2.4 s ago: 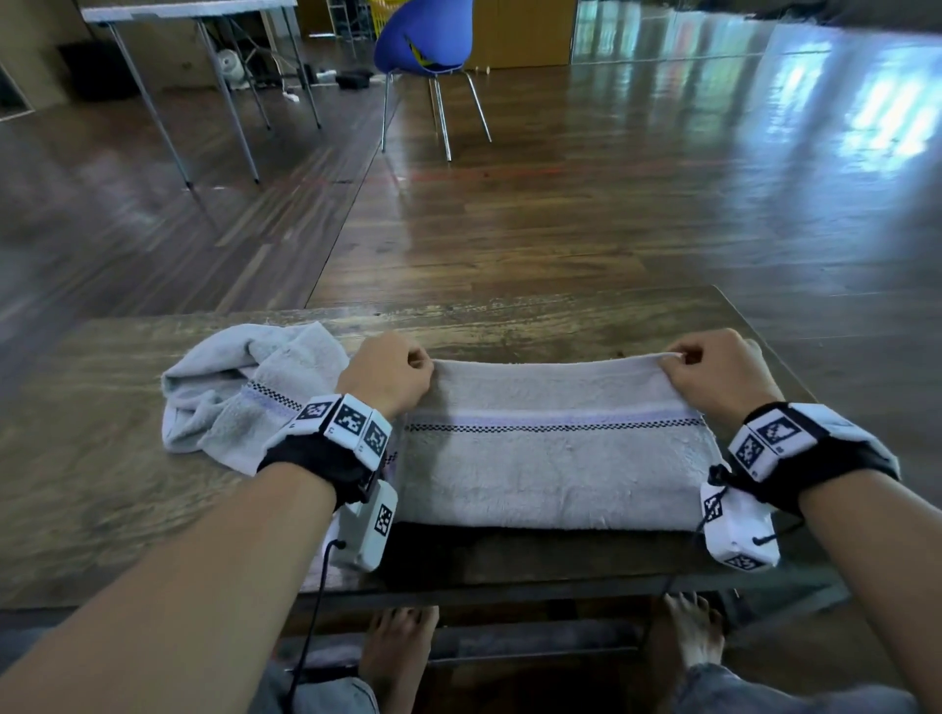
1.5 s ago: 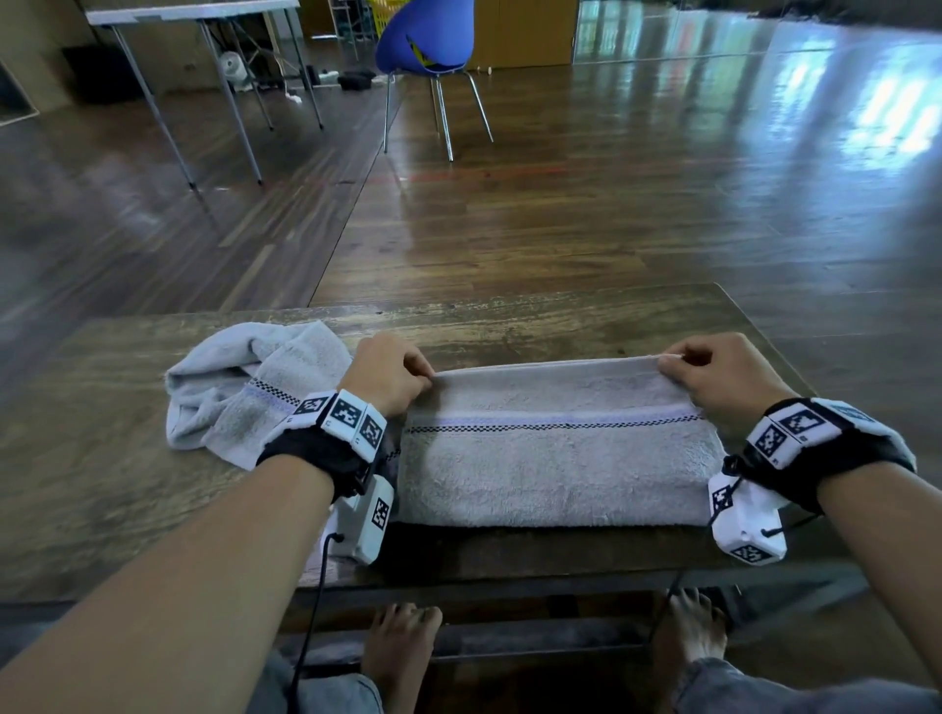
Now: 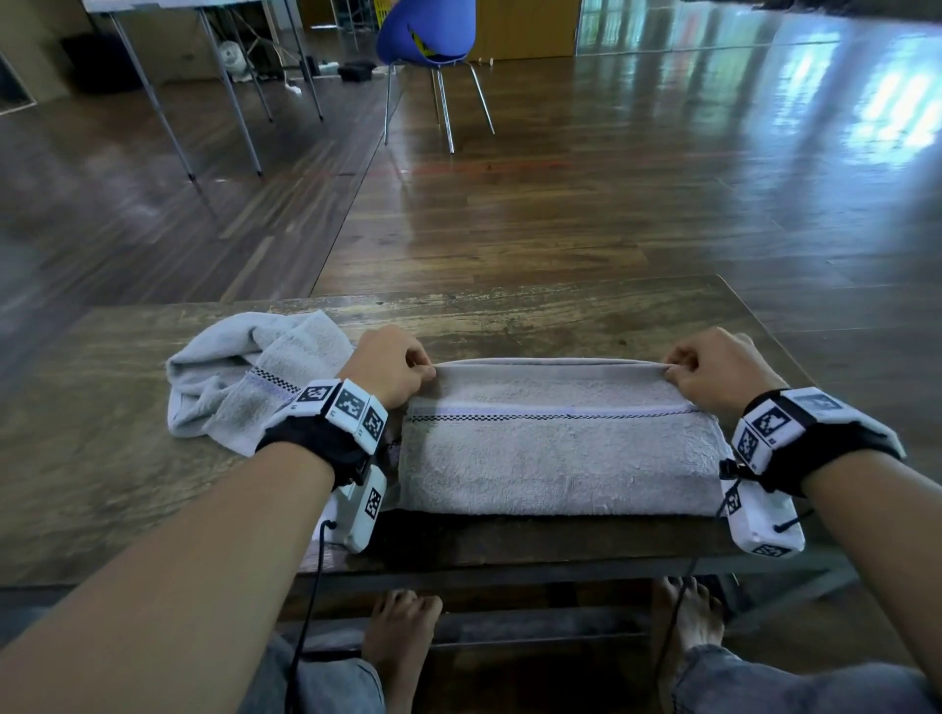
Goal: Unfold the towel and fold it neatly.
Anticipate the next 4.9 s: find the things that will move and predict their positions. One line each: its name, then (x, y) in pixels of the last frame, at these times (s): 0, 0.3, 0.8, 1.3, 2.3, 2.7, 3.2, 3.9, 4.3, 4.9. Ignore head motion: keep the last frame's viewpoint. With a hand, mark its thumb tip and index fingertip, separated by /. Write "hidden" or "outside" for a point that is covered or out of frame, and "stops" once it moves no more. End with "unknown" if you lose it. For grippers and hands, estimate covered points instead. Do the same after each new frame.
light grey towel with checkered stripe: (559, 437) (559, 409) (564, 264) (569, 406) (580, 391) (581, 398) (581, 435) (579, 409) (584, 276) (550, 363)
left hand: (433, 367)/(431, 375) (440, 314)/(431, 328) (402, 230)/(398, 241) (442, 424)/(431, 432) (449, 313)/(422, 367) (457, 354)/(438, 375) (456, 419)/(446, 435) (462, 357)/(459, 360) (436, 279)/(435, 275) (434, 383)/(402, 386)
right hand: (670, 370)/(662, 379) (688, 324)/(683, 325) (738, 250)/(744, 245) (713, 395)/(723, 410) (714, 336)/(711, 353) (730, 348)/(724, 360) (705, 397)/(710, 414) (693, 357)/(692, 367) (742, 282)/(743, 266) (679, 377)/(701, 404)

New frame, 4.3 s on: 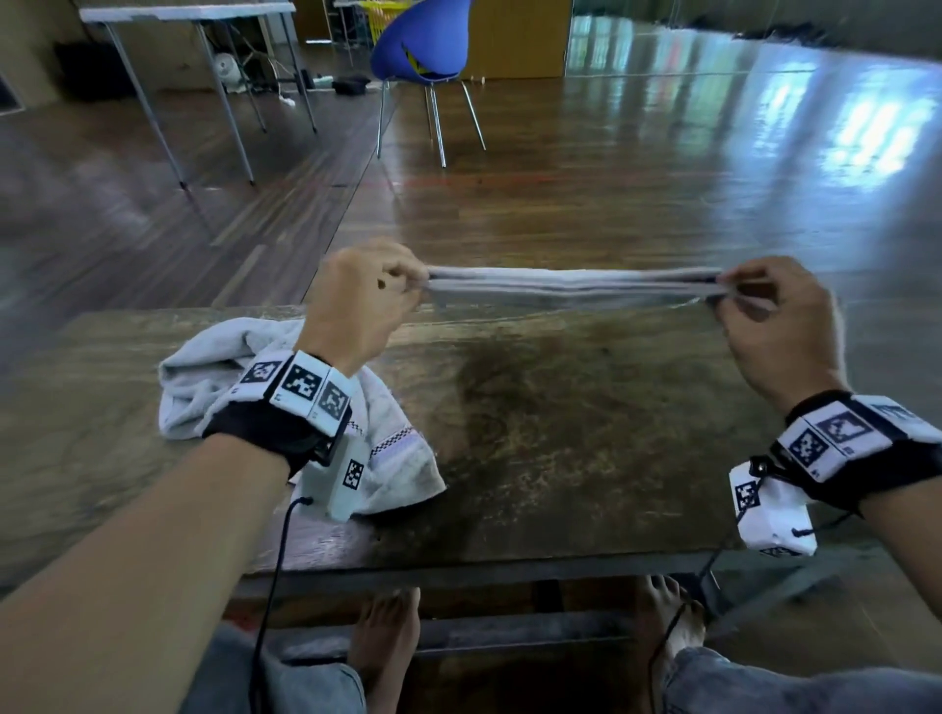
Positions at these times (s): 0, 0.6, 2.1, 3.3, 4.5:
light grey towel with checkered stripe: (567, 286) (535, 369) (541, 403) (539, 404) (538, 357)
left hand: (427, 286)/(427, 283) (424, 388)/(393, 390) (522, 437)/(504, 369) (471, 403)/(473, 387) (485, 323)/(462, 354)
right hand: (714, 294)/(714, 279) (658, 384)/(678, 409) (549, 443)/(556, 376) (585, 404)/(580, 395) (574, 383)/(570, 371)

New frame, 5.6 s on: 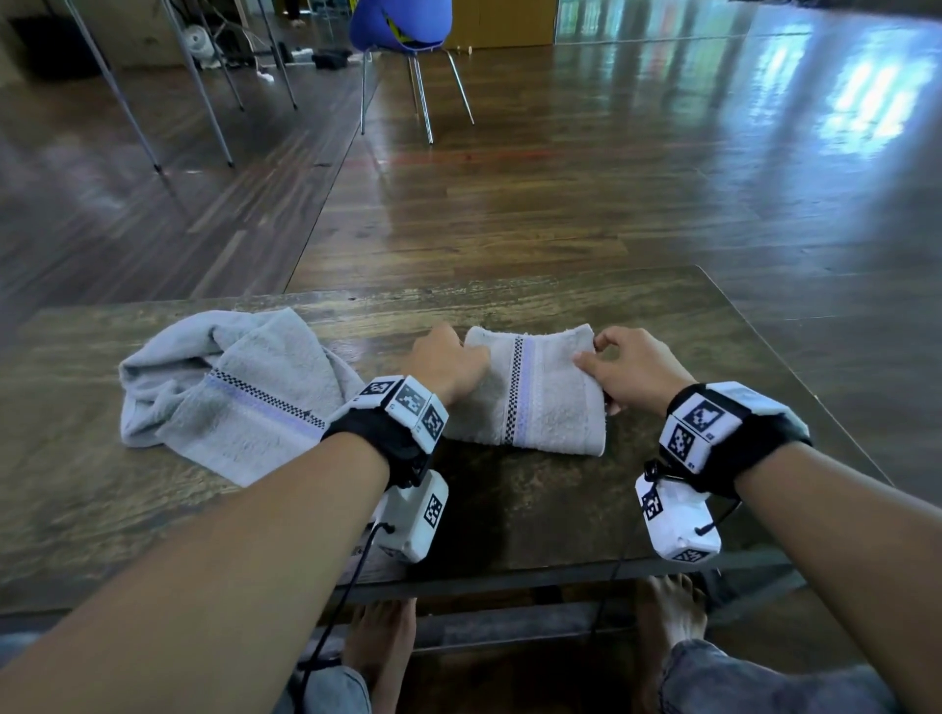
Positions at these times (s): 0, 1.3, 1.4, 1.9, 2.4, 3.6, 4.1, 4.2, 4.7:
light grey towel with checkered stripe: (530, 390) (529, 375) (531, 376) (534, 379) (537, 389) (538, 421) stops
left hand: (478, 351)/(456, 364) (570, 415)/(557, 410) (573, 395)/(561, 398) (589, 415)/(582, 416) (531, 385)/(526, 367) (520, 404)/(494, 361) (516, 394)/(487, 402) (517, 391)/(492, 396) (515, 403)/(473, 380)
right hand: (575, 353)/(588, 356) (584, 415)/(588, 417) (587, 412)/(588, 416) (603, 386)/(598, 414) (579, 408)/(576, 370) (544, 418)/(584, 361) (544, 421)/(577, 363) (551, 409)/(587, 357) (610, 380)/(613, 383)

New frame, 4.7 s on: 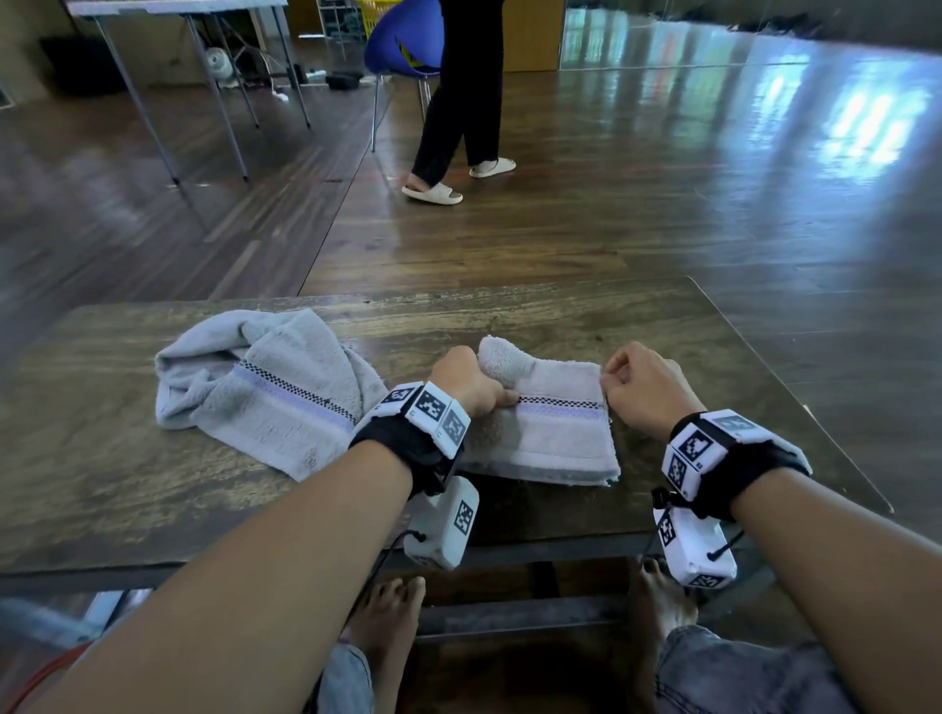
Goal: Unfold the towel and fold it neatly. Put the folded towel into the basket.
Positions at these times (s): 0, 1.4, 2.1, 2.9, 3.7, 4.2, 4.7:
light grey towel with checkered stripe: (545, 417) (526, 416) (529, 356) hidden outside outside outside
left hand: (519, 394)/(480, 374) (506, 379)/(486, 399) (526, 305)/(513, 311) outside outside outside outside
right hand: (607, 375)/(609, 379) (530, 403)/(557, 360) (559, 299)/(572, 321) (30, 246)/(40, 127) outside outside outside

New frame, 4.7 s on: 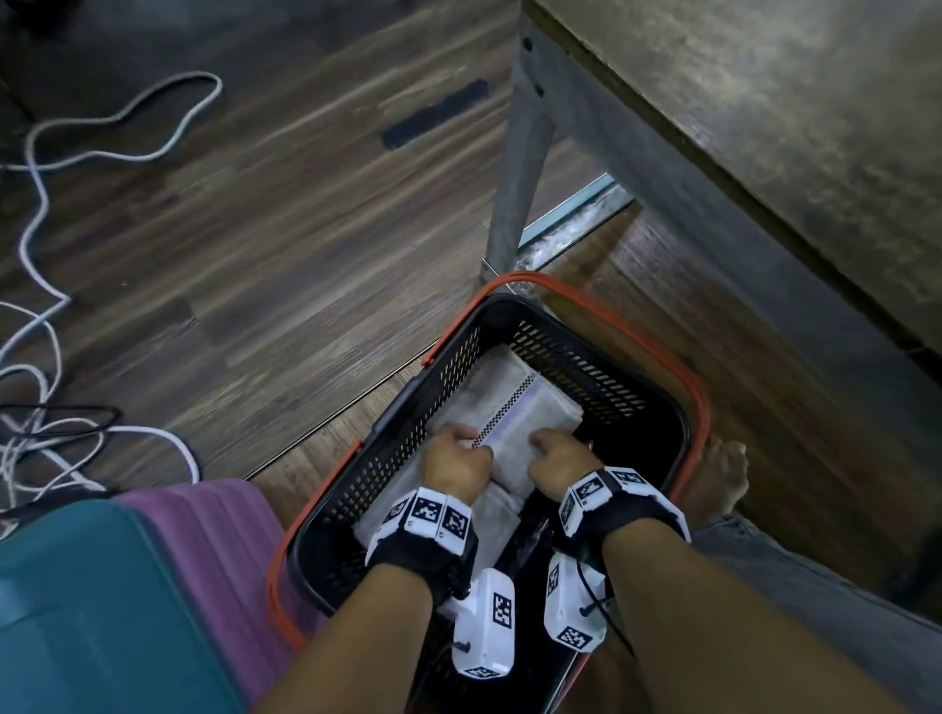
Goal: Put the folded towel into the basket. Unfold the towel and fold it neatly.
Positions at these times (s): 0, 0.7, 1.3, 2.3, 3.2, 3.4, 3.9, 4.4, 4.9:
light grey towel with checkered stripe: (508, 412) (534, 415) (519, 419) (605, 598) hidden hidden hidden hidden hidden
left hand: (479, 454)/(477, 434) (509, 410)/(517, 364) (467, 447)/(482, 431) outside unknown
right hand: (536, 464)/(531, 439) (535, 443)/(542, 409) (525, 475)/(514, 465) unknown

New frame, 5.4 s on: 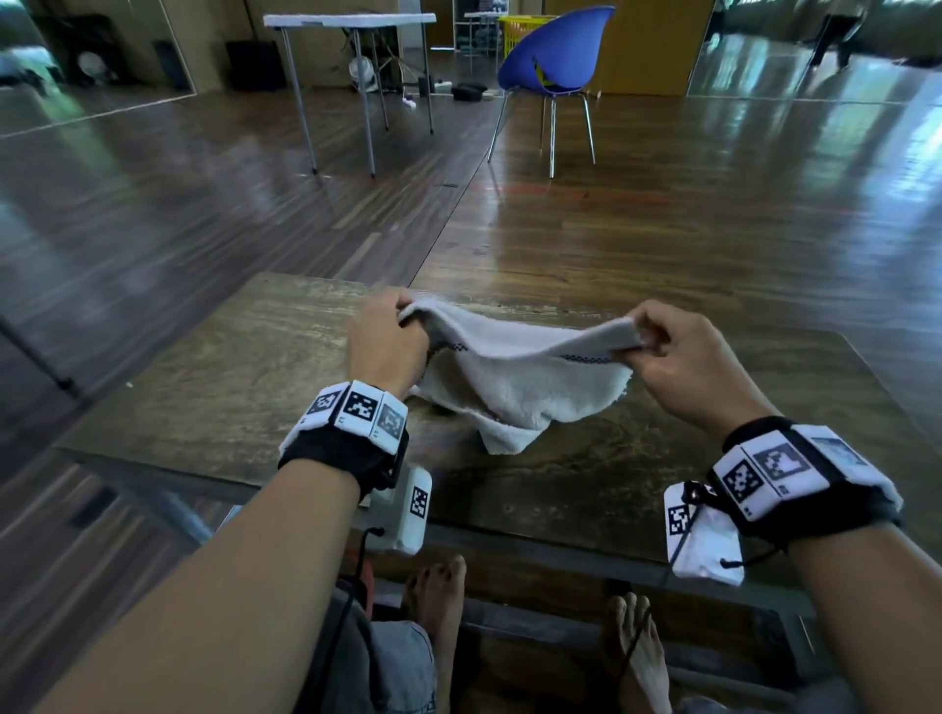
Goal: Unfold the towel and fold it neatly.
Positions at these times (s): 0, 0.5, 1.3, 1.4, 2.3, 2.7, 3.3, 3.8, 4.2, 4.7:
light grey towel with checkered stripe: (518, 371) (522, 382) (614, 376) (622, 272) (615, 316) (636, 342) (631, 447) (619, 445) (647, 457) (646, 455)
left hand: (406, 319)/(418, 324) (480, 372)/(475, 392) (551, 325)/(548, 341) (536, 253)/(545, 246) (502, 299)/(522, 289) (528, 334)/(520, 352) (576, 449)/(542, 467) (557, 387)/(529, 374) (603, 411)/(584, 394) (591, 373)/(580, 340)
right hand: (613, 353)/(625, 349) (569, 365)/(582, 381) (618, 344)/(630, 347) (675, 259)/(688, 262) (719, 325)/(727, 327) (778, 334)/(781, 343) (717, 440)/(743, 484) (692, 420)/(685, 423) (713, 416)/(735, 439) (731, 415)/(749, 431)

